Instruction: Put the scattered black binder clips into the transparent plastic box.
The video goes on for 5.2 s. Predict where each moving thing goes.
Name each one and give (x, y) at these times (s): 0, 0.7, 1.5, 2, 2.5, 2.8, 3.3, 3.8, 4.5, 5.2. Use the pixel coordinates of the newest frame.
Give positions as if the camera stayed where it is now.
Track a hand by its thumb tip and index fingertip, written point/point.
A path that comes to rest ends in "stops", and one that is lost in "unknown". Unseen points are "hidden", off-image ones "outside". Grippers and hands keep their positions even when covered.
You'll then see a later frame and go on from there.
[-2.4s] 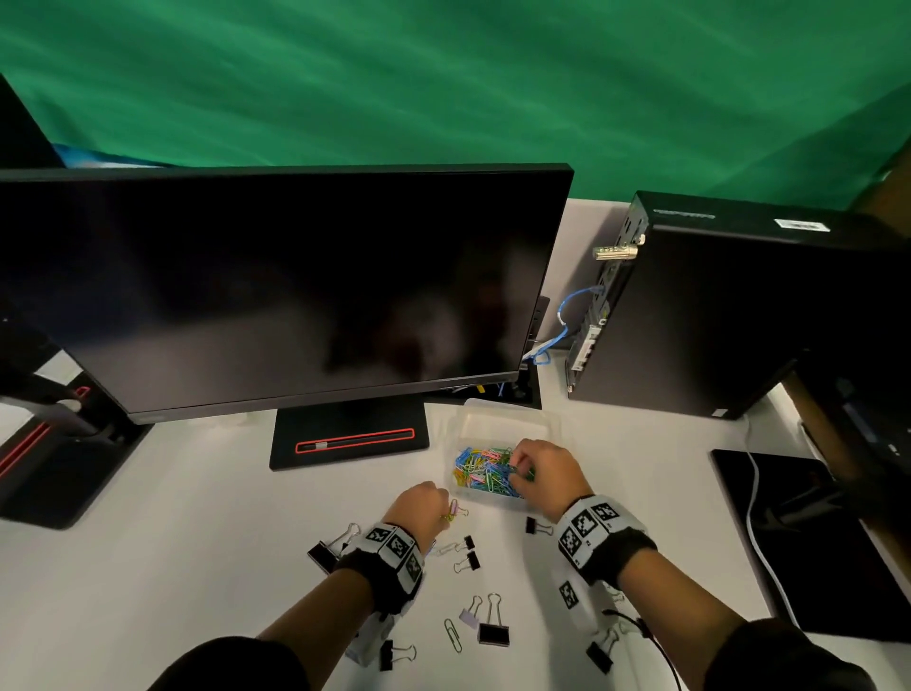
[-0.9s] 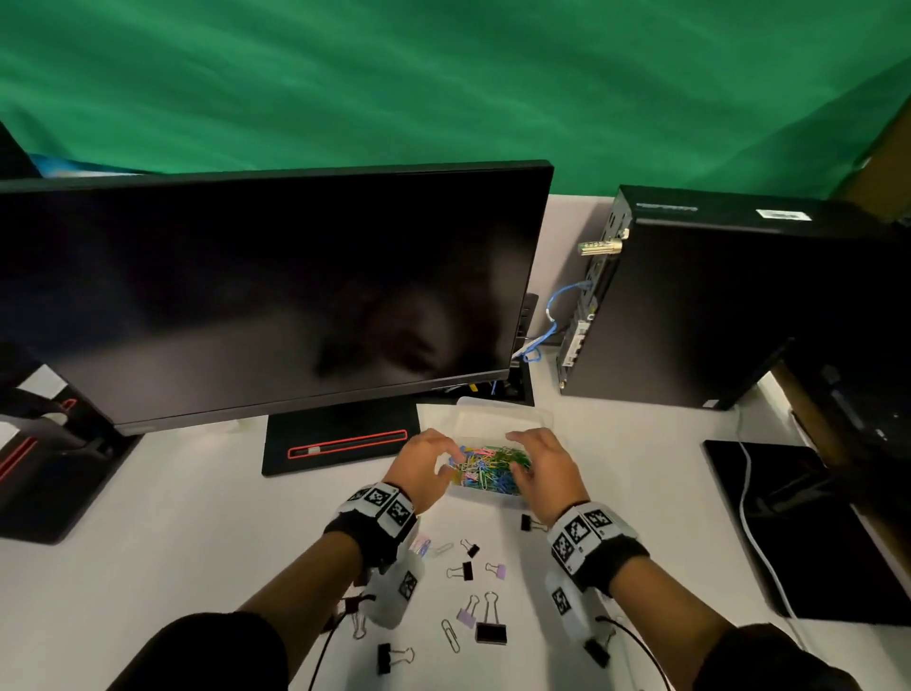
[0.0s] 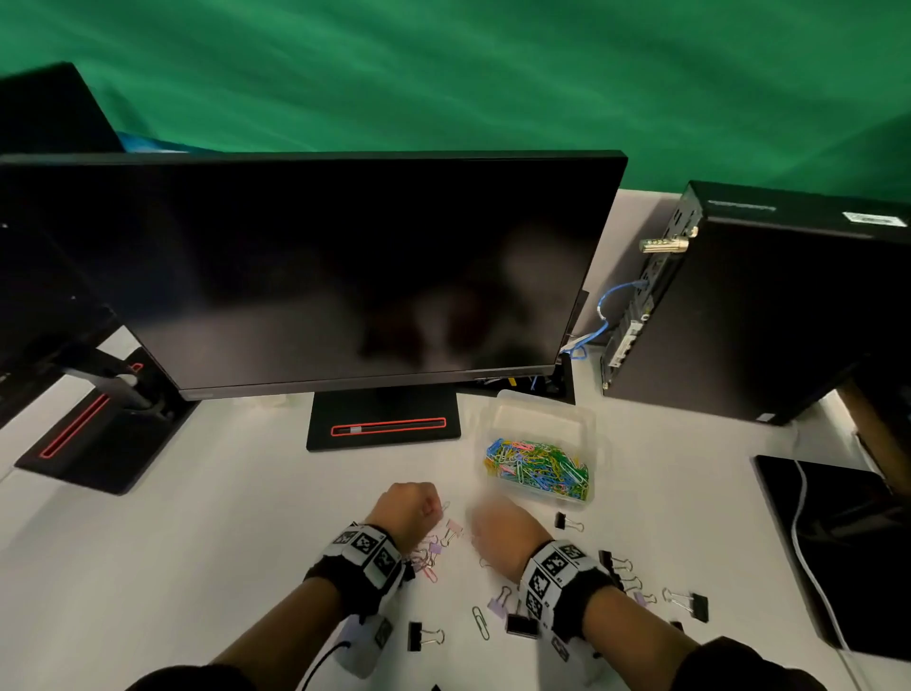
left hand: (438, 502)/(437, 505) (434, 521)/(430, 513) (511, 461)/(508, 459) (502, 472)/(525, 473) (451, 494)/(476, 483) (413, 539)/(418, 528) (399, 583)/(395, 569) (356, 550)/(357, 546) (410, 544)/(408, 533) (512, 478)/(520, 469)
right hand: (479, 531)/(480, 526) (496, 629)/(504, 641) (502, 661)/(498, 640) (570, 486)/(562, 485) (517, 481)/(509, 473) (457, 533)/(448, 532) (453, 554)/(440, 550) (428, 586)/(434, 580) (543, 469)/(536, 471) (686, 590)/(672, 581)

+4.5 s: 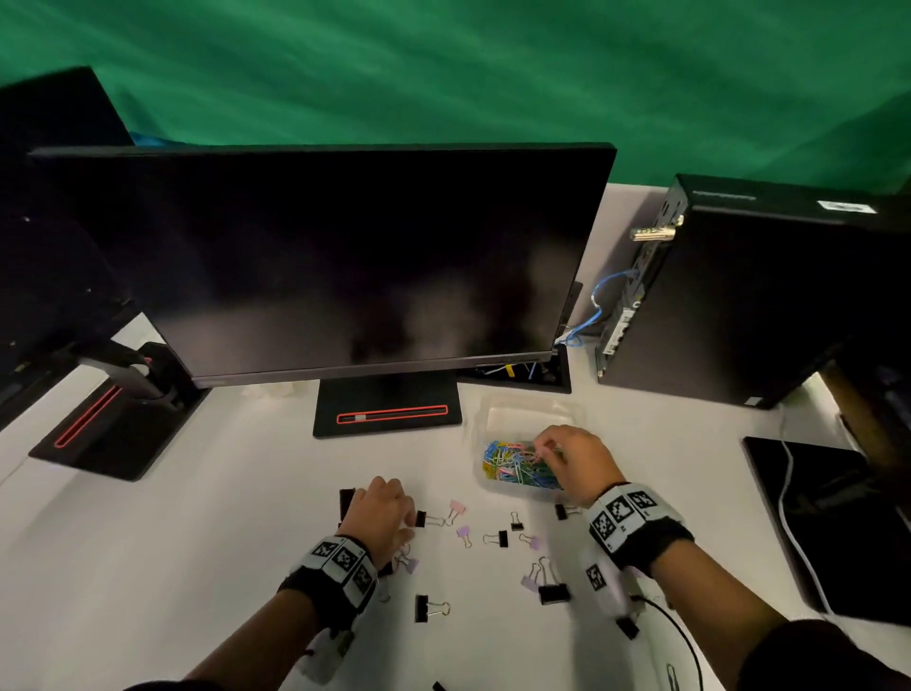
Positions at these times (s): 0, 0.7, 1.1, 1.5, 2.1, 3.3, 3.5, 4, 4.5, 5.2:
medium black binder clip: (628, 627) (628, 627) (628, 627) (628, 627) (628, 627) hidden hidden hidden (603, 620) (578, 620)
large black binder clip: (347, 500) (347, 500) (347, 500) (347, 500) (347, 500) (396, 515) (395, 517) (395, 520) (422, 530) hidden
left hand: (416, 522)/(414, 513) (514, 458)/(521, 450) (526, 472)/(551, 463) (567, 603)/(580, 568) (473, 545)/(473, 512) (393, 545)/(396, 495) (405, 575)/(397, 523) (419, 582)/(394, 474) (440, 548)/(430, 503) (512, 597)/(504, 519)
right hand: (543, 448)/(536, 451) (681, 562)/(667, 555) (669, 602)/(665, 586) (666, 690)/(685, 677) (643, 576)/(646, 577) (438, 542)/(430, 526) (471, 520)/(458, 519) (533, 551)/(526, 515) (602, 624)/(606, 517) (520, 593)/(522, 522)

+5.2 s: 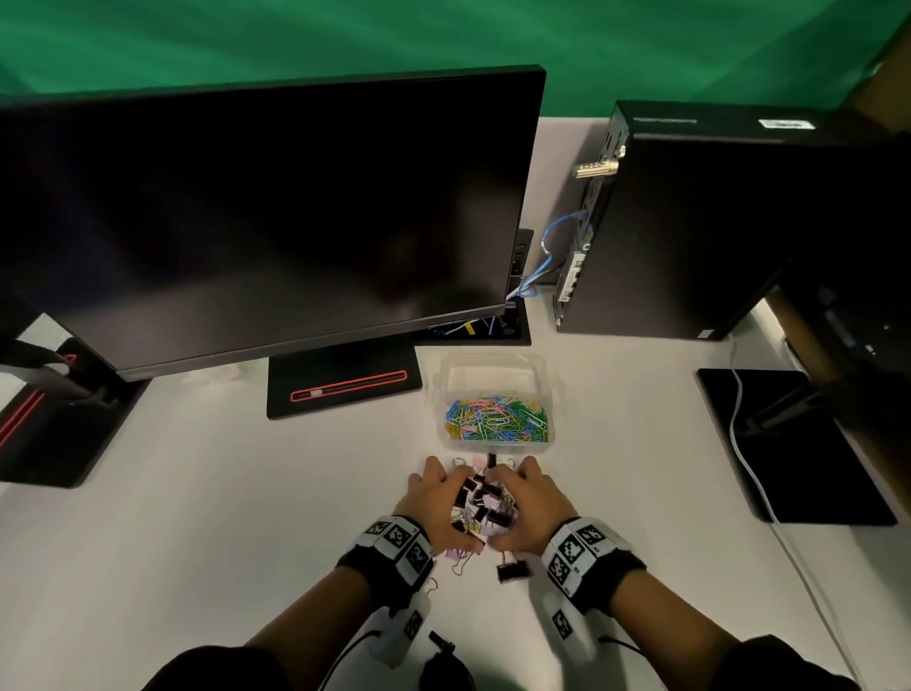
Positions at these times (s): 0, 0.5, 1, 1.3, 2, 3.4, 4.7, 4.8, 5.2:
large black binder clip: (512, 570) (512, 570) (512, 570) (512, 570) (512, 570) (512, 570) (453, 539) (454, 538) (478, 552)
medium black binder clip: (545, 560) (526, 562) stops
bunch of black binder clips: hidden (461, 502) (440, 434) (464, 374) (491, 372) (490, 370) hidden hidden hidden
bunch of black binder clips: hidden (504, 505) (528, 503) (529, 502) (544, 472) hidden hidden hidden hidden
left hand: (482, 549)/(471, 476) (463, 518)/(460, 496) (464, 446)/(459, 440) (483, 365)/(480, 363) (472, 360)/(489, 365) (476, 348)/(472, 352) (458, 557)/(443, 495) (462, 551)/(448, 496) (438, 519)/(441, 504)
right hand: (489, 544)/(488, 477) (494, 521)/(500, 492) (519, 524)/(519, 504) (518, 524)/(521, 503) (546, 496)/(538, 474) (549, 562)/(534, 478) (465, 554)/(458, 507) (468, 545)/(462, 508) (500, 511)/(489, 510)

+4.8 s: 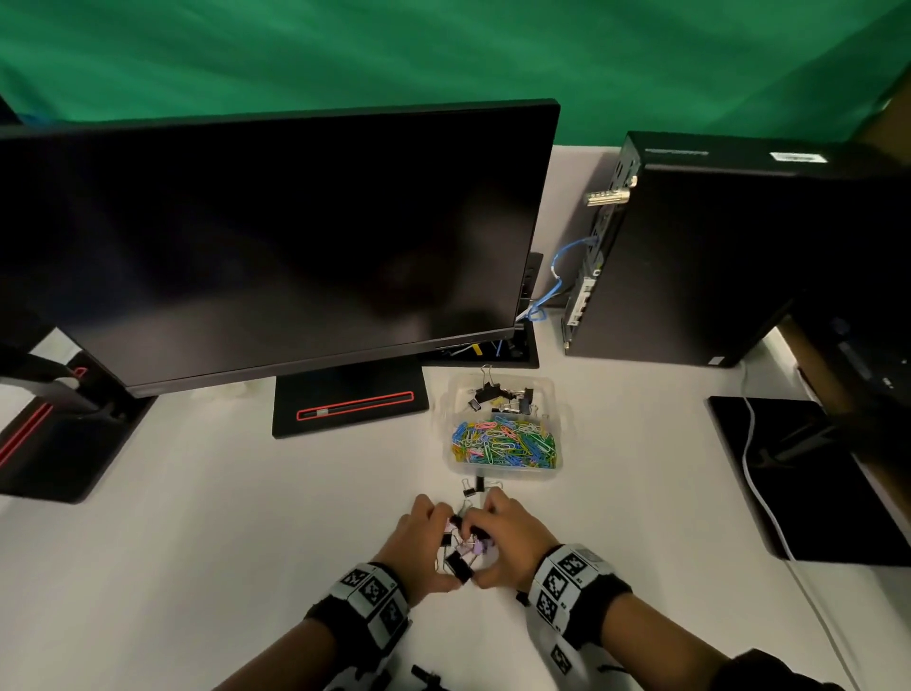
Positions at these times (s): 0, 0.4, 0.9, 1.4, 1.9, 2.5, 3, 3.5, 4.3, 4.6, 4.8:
large black binder clip: (458, 567) (483, 583) (483, 583) (483, 583) (483, 583) (468, 569) (461, 563) (469, 548) (461, 529) (455, 524) (448, 518)
medium black binder clip: (531, 595) (531, 595) (531, 595) (531, 595) (531, 595) (518, 570) (507, 550) (501, 543) hidden hidden hidden
bunch of black binder clips: hidden (449, 537) (436, 526) (426, 522) (467, 388) hidden hidden hidden hidden hidden hidden
bunch of black binder clips: hidden (503, 530) (553, 405) (523, 397) hidden hidden hidden hidden hidden hidden hidden
left hand: (467, 582)/(453, 522) (442, 546)/(445, 530) (440, 530)/(445, 529) (432, 526)/(439, 527) (475, 394)/(486, 395) (464, 402)/(481, 388) (471, 580)/(456, 476) (473, 560)/(469, 525) (454, 538)/(461, 512) (442, 521)/(455, 512) (445, 519)/(453, 510)
right hand: (473, 575)/(467, 535) (506, 539)/(495, 538) (542, 427)/(543, 422) (543, 410)/(526, 388) (536, 612)/(503, 519) (478, 569)/(465, 477) (493, 577)/(485, 472) (492, 560)/(485, 536) (524, 438)/(526, 434) (524, 388)/(525, 385) (524, 381)/(528, 377)

